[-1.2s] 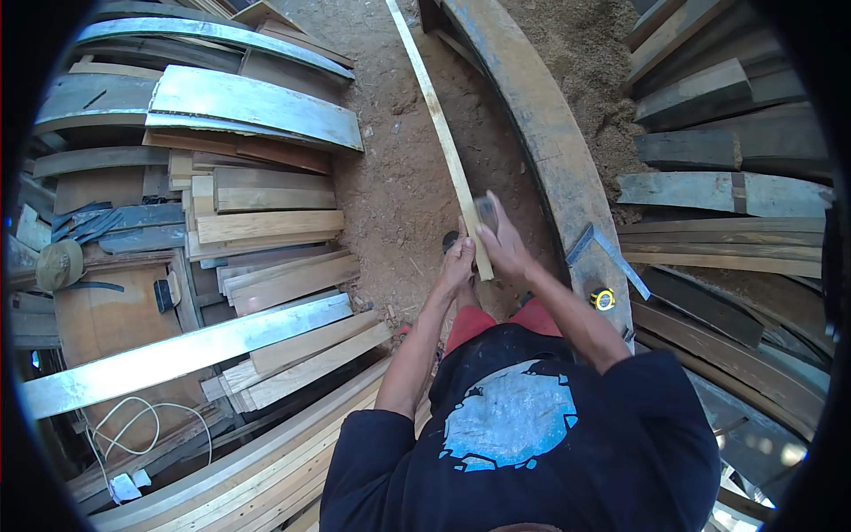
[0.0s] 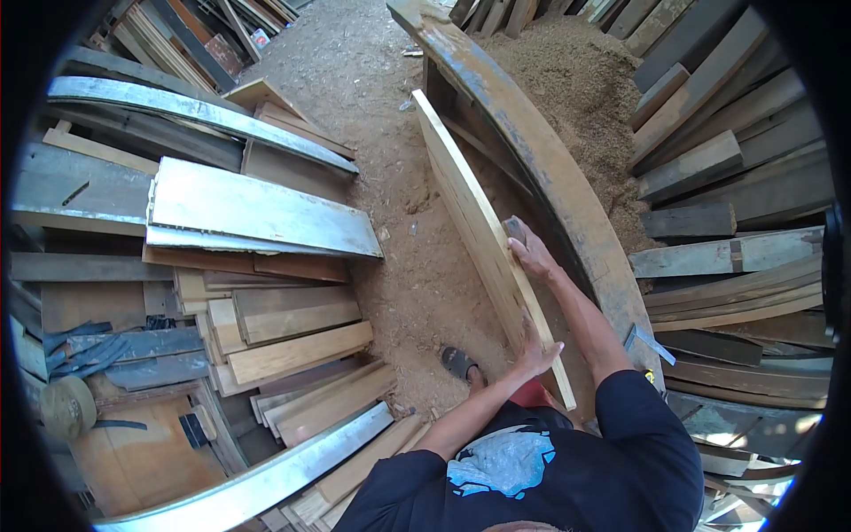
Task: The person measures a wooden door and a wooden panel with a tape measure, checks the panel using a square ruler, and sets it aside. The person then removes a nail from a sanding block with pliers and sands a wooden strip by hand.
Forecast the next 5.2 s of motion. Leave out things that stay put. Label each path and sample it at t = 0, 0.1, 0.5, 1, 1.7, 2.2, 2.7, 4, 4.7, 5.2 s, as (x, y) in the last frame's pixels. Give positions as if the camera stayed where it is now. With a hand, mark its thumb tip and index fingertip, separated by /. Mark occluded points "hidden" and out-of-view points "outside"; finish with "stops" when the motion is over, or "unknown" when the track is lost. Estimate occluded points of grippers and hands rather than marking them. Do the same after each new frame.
long pale wooden panel: (487, 239) (486, 238) (476, 218) (465, 177) (450, 155) (444, 142) (435, 144) (430, 149) (430, 148) (462, 139)
sanding block: (515, 233) (515, 233) (502, 218) (456, 130) (428, 88) (427, 93) (423, 102) (414, 101) (466, 179) (501, 199)
left hand: (560, 344)/(522, 310) (556, 339)/(521, 306) (508, 259)/(493, 240) (508, 237)/(478, 206) (477, 175)/(446, 162) (450, 128)/(433, 113) (445, 136)/(426, 116) (408, 117)/(413, 125) (401, 98)/(409, 109) (437, 83)/(448, 106)
right hand: (509, 242)/(514, 217) (509, 243)/(512, 219) (498, 226)/(503, 205) (452, 133)/(460, 120) (425, 94)/(433, 85) (421, 95)/(430, 89) (418, 104)/(427, 95) (412, 107)/(421, 98) (460, 172)/(468, 184) (499, 197)/(502, 205)

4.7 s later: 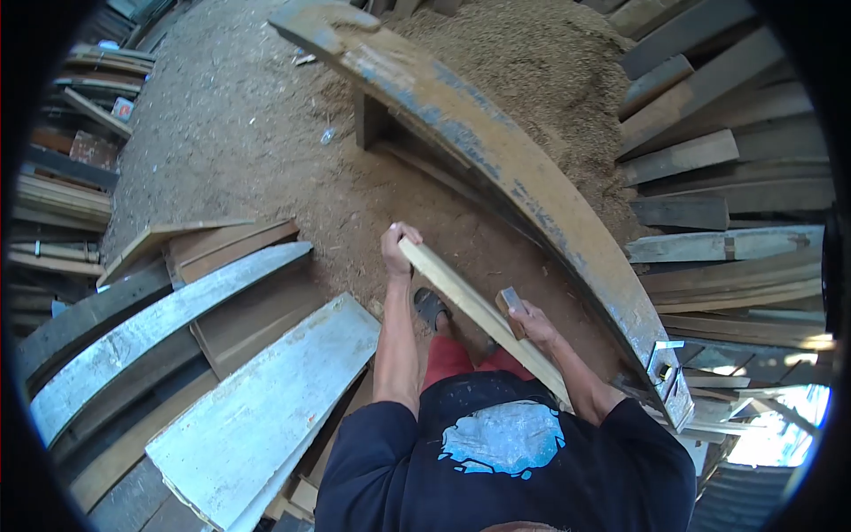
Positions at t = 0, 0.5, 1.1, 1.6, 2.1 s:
long pale wooden panel: (481, 317) (586, 399) (620, 445) (578, 475) (605, 529)
sanding block: (512, 309) (565, 337) (598, 382) (576, 404) (596, 435)
left hand: (392, 227)/(414, 243) (551, 338)/(557, 349) (614, 412)/(609, 404) (551, 463)/(558, 451) outside/(608, 516)
right hand: (510, 312)/(509, 305) (570, 346)/(561, 333) (598, 395)/(594, 382) (573, 424)/(578, 389) (595, 456)/(598, 415)

